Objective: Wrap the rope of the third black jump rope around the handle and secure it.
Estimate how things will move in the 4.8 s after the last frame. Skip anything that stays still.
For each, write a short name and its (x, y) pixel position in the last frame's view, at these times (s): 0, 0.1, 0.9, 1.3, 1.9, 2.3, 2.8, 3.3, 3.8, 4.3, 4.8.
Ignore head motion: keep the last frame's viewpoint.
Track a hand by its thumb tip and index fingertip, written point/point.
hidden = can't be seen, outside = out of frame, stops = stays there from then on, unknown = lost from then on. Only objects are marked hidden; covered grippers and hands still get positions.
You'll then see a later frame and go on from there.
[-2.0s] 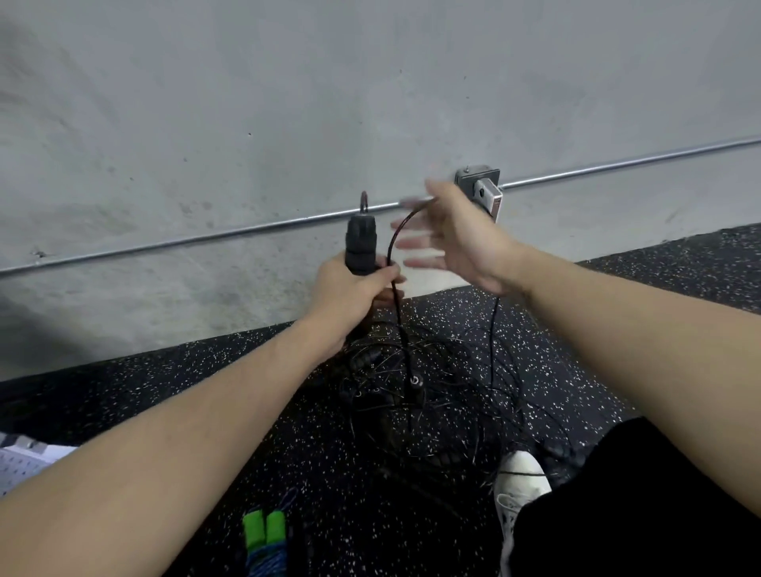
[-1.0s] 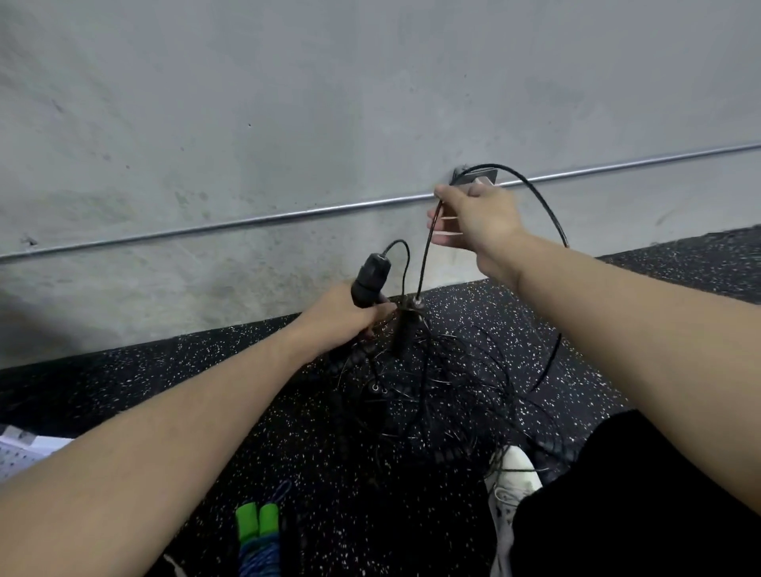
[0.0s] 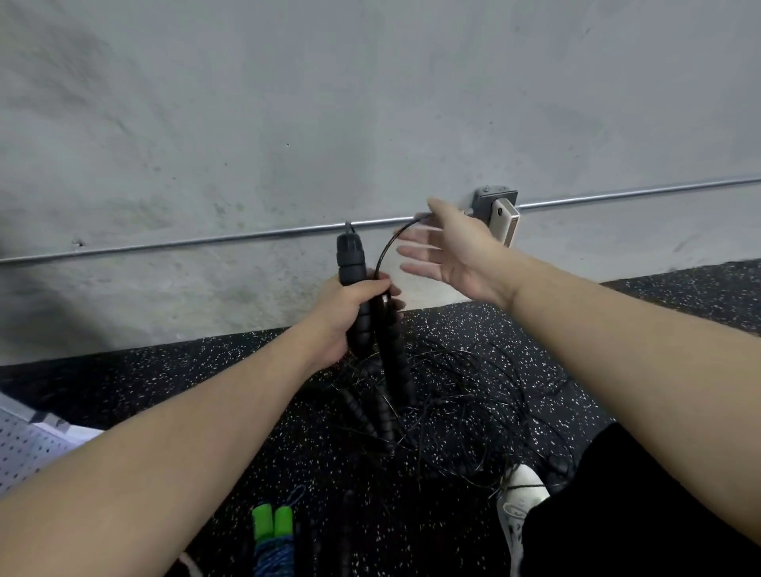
black jump rope with foam handles: (366, 312) (355, 308) (301, 315) (301, 341) (313, 283) (279, 259) (257, 219) (272, 204) (341, 236) (381, 313) (316, 268)
left hand: (391, 287)/(391, 284) (375, 280)/(374, 276) (332, 292)/(325, 281) (330, 335)/(333, 313) (316, 297)/(312, 264) (294, 255)/(282, 248) (291, 233)/(287, 226) (292, 204)/(312, 218) (342, 269)/(374, 264) (353, 356)/(365, 311) (325, 287)/(313, 271)
right hand: (426, 206)/(411, 223) (392, 245)/(381, 258) (309, 279)/(327, 294) (327, 269)/(355, 294) (356, 230)/(373, 236) (313, 273)/(295, 249) (310, 274)/(317, 280) (352, 234)/(351, 248) (382, 250)/(432, 250) (393, 278)/(398, 278) (324, 241)/(336, 250)

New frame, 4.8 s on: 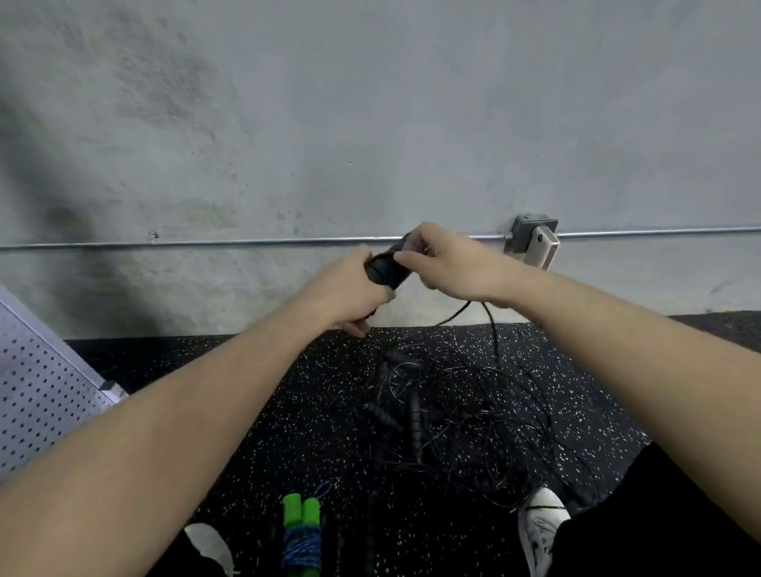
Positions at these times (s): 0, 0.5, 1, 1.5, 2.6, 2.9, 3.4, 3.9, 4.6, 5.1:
black jump rope with foam handles: (384, 271) (327, 212) (384, 288) (393, 356) (374, 250) (414, 319) (410, 340) (383, 293) (380, 273) (379, 258)
left hand: (388, 289)/(378, 274) (350, 240)/(338, 226) (362, 349)/(378, 300) (380, 373)/(374, 332) (366, 306)/(381, 267) (382, 368)/(410, 314) (417, 368)/(403, 309) (403, 298)/(390, 287) (390, 289)/(370, 271) (374, 243)/(370, 259)
right hand: (397, 247)/(405, 257) (374, 269)/(388, 304) (388, 328)/(425, 325) (371, 321)/(384, 328) (418, 304)/(445, 328) (445, 319)/(460, 326) (405, 305)/(414, 307) (394, 281)/(411, 306) (393, 278)/(407, 309) (391, 277)/(417, 309)

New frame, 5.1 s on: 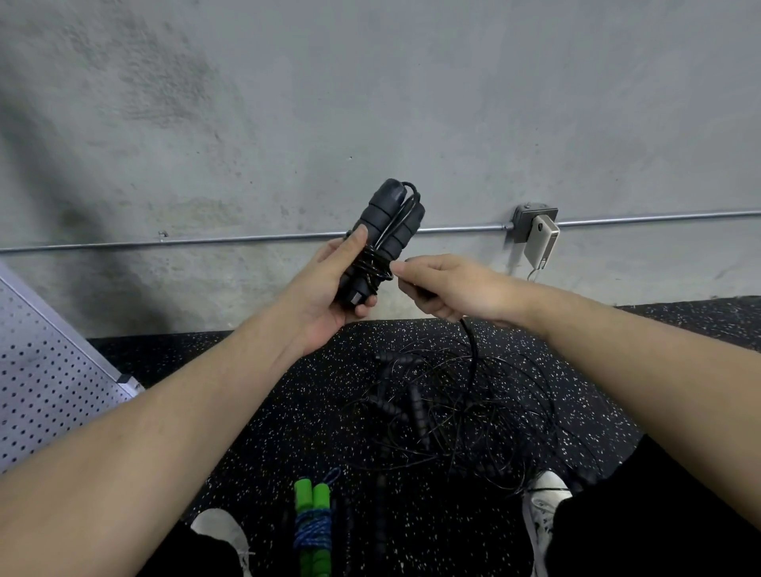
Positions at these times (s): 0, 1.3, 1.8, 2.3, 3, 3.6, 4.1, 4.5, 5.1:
black jump rope with foam handles: (378, 246) (383, 299) (390, 337) (364, 303) (372, 289) (353, 252) (374, 279) (398, 346) (385, 333)
left hand: (373, 230)/(370, 248) (384, 282)/(392, 307) (400, 334)/(397, 325) (375, 290)/(367, 292) (380, 252)/(382, 286) (345, 232)/(382, 252) (373, 259)/(397, 290) (414, 338)/(416, 340) (406, 333)/(398, 324)
right hand: (390, 264)/(416, 293) (424, 298)/(435, 316) (390, 297)/(409, 317) (380, 277)/(391, 306) (373, 275)/(392, 308) (411, 288)/(444, 315) (420, 290)/(446, 308) (405, 311)/(419, 321) (395, 302)/(394, 296)

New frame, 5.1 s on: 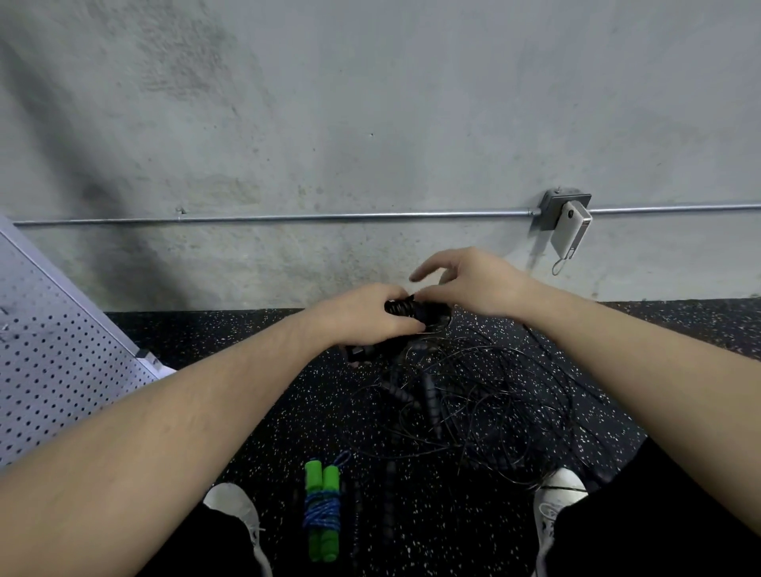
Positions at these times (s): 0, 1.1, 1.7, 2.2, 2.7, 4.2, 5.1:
black jump rope with foam handles: (402, 321) (393, 263) (376, 264) (393, 271) (429, 339) (400, 292) (408, 310)
left hand: (424, 322)/(415, 312) (404, 225)/(400, 249) (374, 235)/(404, 261) (397, 235)/(421, 278) (453, 351)/(452, 316) (410, 243)/(427, 289) (433, 311)/(433, 295)
right hand: (414, 290)/(412, 283) (412, 251)/(439, 280) (441, 279)/(456, 309) (451, 291)/(477, 314) (426, 303)/(444, 315) (427, 270)/(447, 300) (450, 312)/(456, 298)

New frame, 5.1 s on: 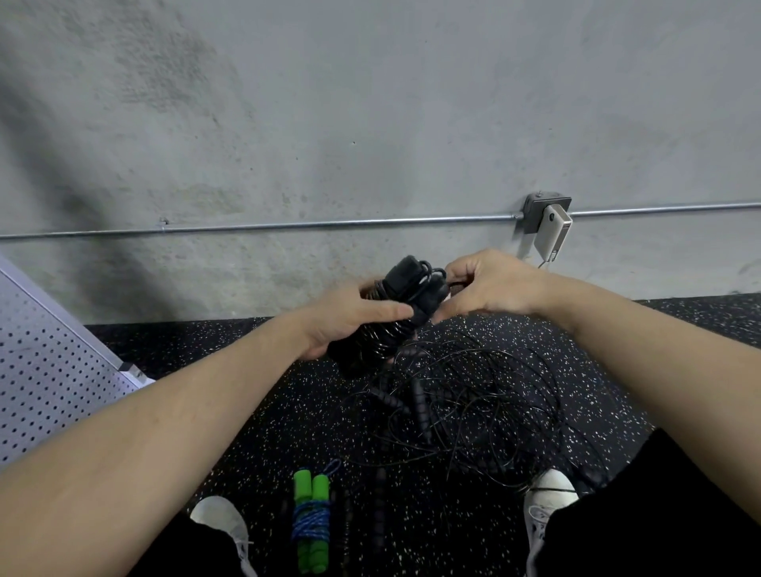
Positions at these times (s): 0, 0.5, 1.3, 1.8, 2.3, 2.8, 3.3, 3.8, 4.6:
black jump rope with foam handles: (388, 316) (380, 296) (377, 279) (377, 286) (382, 283) (379, 284) (382, 282) (378, 279) (369, 280)
left hand: (411, 318)/(413, 301) (402, 310)/(398, 274) (400, 289)/(391, 260) (397, 278)/(388, 260) (393, 243)/(404, 267) (377, 255)/(398, 274) (388, 258)/(391, 256) (387, 252)/(395, 260) (378, 241)/(400, 272)
right hand: (430, 318)/(435, 304) (453, 298)/(436, 263) (425, 250)/(417, 258) (421, 233)/(426, 225) (408, 239)/(413, 230) (393, 257)/(395, 245) (398, 250)/(398, 240) (398, 245)/(395, 232) (387, 242)/(394, 242)

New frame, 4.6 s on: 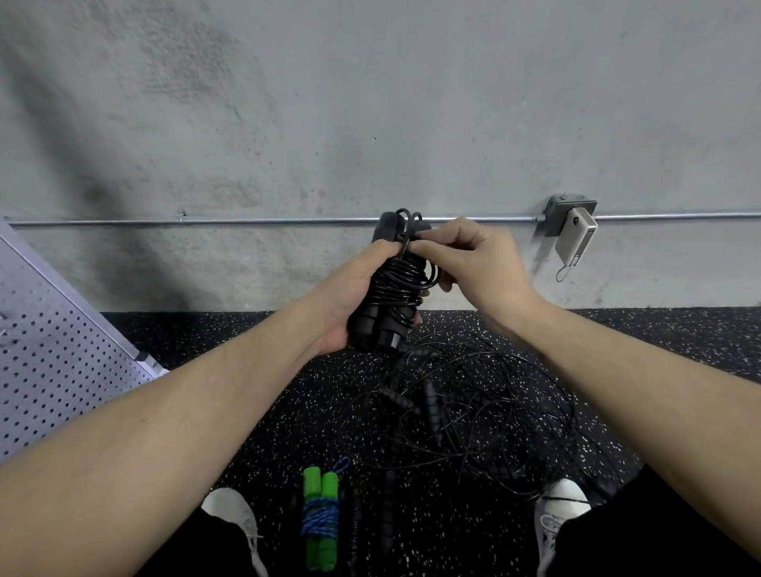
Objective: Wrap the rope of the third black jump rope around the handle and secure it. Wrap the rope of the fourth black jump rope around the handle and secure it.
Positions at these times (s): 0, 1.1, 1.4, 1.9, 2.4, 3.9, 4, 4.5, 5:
black jump rope with foam handles: (392, 283) (394, 289) (394, 295) (385, 316) (388, 346) (378, 350) (364, 350) (267, 461) (270, 503)
left hand: (404, 244)/(424, 276) (405, 253)/(416, 280) (407, 260)/(408, 273) (408, 288)/(405, 296) (436, 330)/(418, 335) (401, 329)/(396, 327) (389, 328)/(385, 328) (293, 435)/(276, 430) (289, 480)/(273, 482)
right hand: (413, 245)/(420, 245) (416, 260)/(415, 240) (418, 261)/(430, 232) (416, 273)/(422, 265) (433, 309)/(426, 301) (428, 290)/(426, 288) (417, 304)/(414, 306) (326, 400)/(324, 401) (323, 438)/(319, 439)

